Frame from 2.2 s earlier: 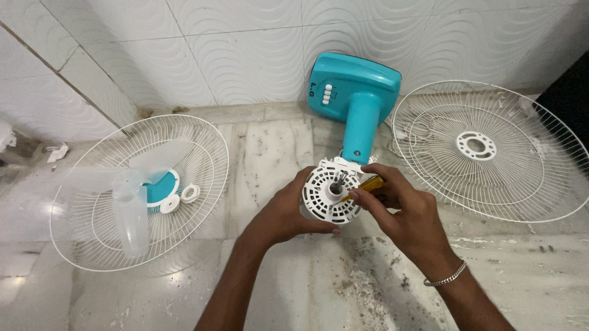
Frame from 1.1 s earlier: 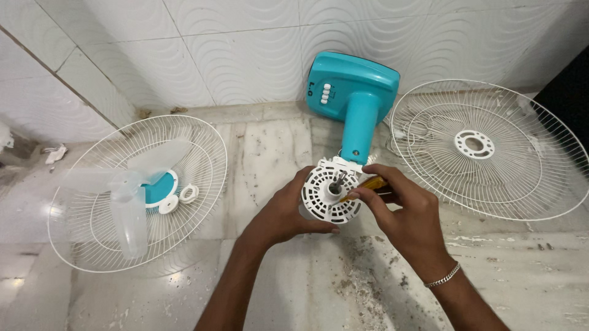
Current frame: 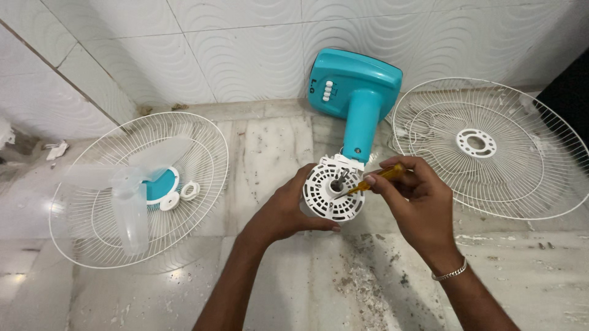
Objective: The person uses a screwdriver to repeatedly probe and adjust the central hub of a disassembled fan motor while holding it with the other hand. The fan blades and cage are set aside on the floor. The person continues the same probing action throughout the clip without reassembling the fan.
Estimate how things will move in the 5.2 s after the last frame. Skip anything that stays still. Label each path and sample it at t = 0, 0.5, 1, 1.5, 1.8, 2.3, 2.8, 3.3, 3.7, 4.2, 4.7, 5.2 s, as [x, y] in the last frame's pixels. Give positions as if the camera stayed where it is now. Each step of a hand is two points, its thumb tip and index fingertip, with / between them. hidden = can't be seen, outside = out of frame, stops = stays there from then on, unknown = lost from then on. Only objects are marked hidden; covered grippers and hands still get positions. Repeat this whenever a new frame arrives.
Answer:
yellow-handled screwdriver: [366, 183] [364, 185] [357, 191] [380, 177] [369, 185] [365, 187] [360, 192] [375, 180] [366, 187] [365, 187] [354, 196] [370, 184]
right hand: [375, 181]/[383, 165] [362, 186]/[373, 172] [362, 194]/[359, 175] [389, 177]/[394, 162] [371, 183]/[379, 168] [363, 186]/[373, 174] [365, 193]/[365, 182] [385, 178]/[387, 165] [369, 187]/[370, 174] [368, 187]/[369, 176] [369, 198]/[362, 194] [375, 184]/[377, 171]

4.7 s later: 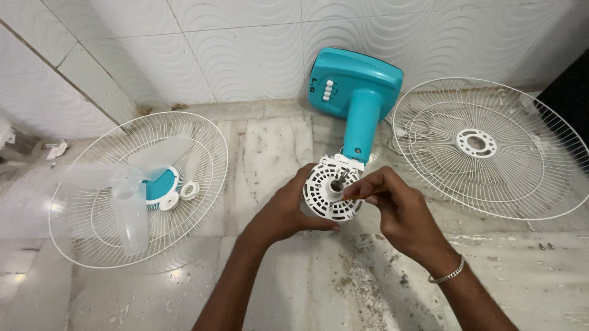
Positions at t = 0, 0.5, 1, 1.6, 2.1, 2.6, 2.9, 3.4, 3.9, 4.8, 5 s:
yellow-handled screwdriver: [355, 195] [371, 183] [366, 185] [359, 190] [367, 185] [367, 182] [362, 186] stops
right hand: [370, 197]/[363, 193] [376, 183]/[379, 170] [365, 186]/[372, 175] [362, 193]/[359, 183] [376, 186]/[373, 173] [373, 183]/[376, 166] [374, 185]/[369, 170] [373, 185]/[368, 170] [375, 184]/[371, 167] [376, 184]/[371, 167] [366, 189]/[368, 167]

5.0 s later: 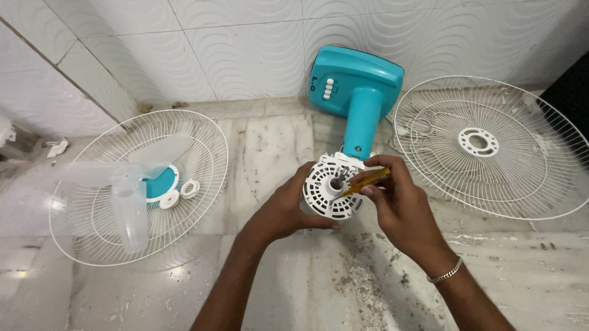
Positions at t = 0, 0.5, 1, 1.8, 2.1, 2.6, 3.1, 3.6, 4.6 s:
right hand: [367, 189]/[369, 166] [358, 190]/[372, 154] [368, 188]/[368, 173] [386, 180]/[381, 165] [382, 181]/[376, 167] [380, 183]/[373, 169] [367, 184]/[371, 165] [359, 187]/[369, 159] [375, 179]/[387, 160]

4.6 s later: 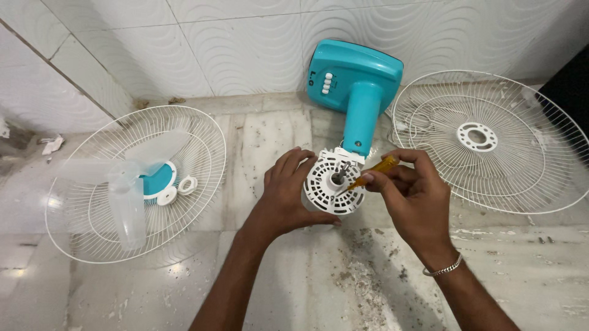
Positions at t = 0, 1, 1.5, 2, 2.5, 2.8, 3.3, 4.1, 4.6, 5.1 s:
right hand: [373, 175]/[386, 155] [366, 181]/[371, 158] [371, 181]/[370, 166] [374, 179]/[374, 165] [374, 184]/[364, 170] [373, 186]/[370, 179] [375, 175]/[378, 159] [373, 176]/[375, 160] [376, 172]/[377, 156] [365, 178]/[369, 151]

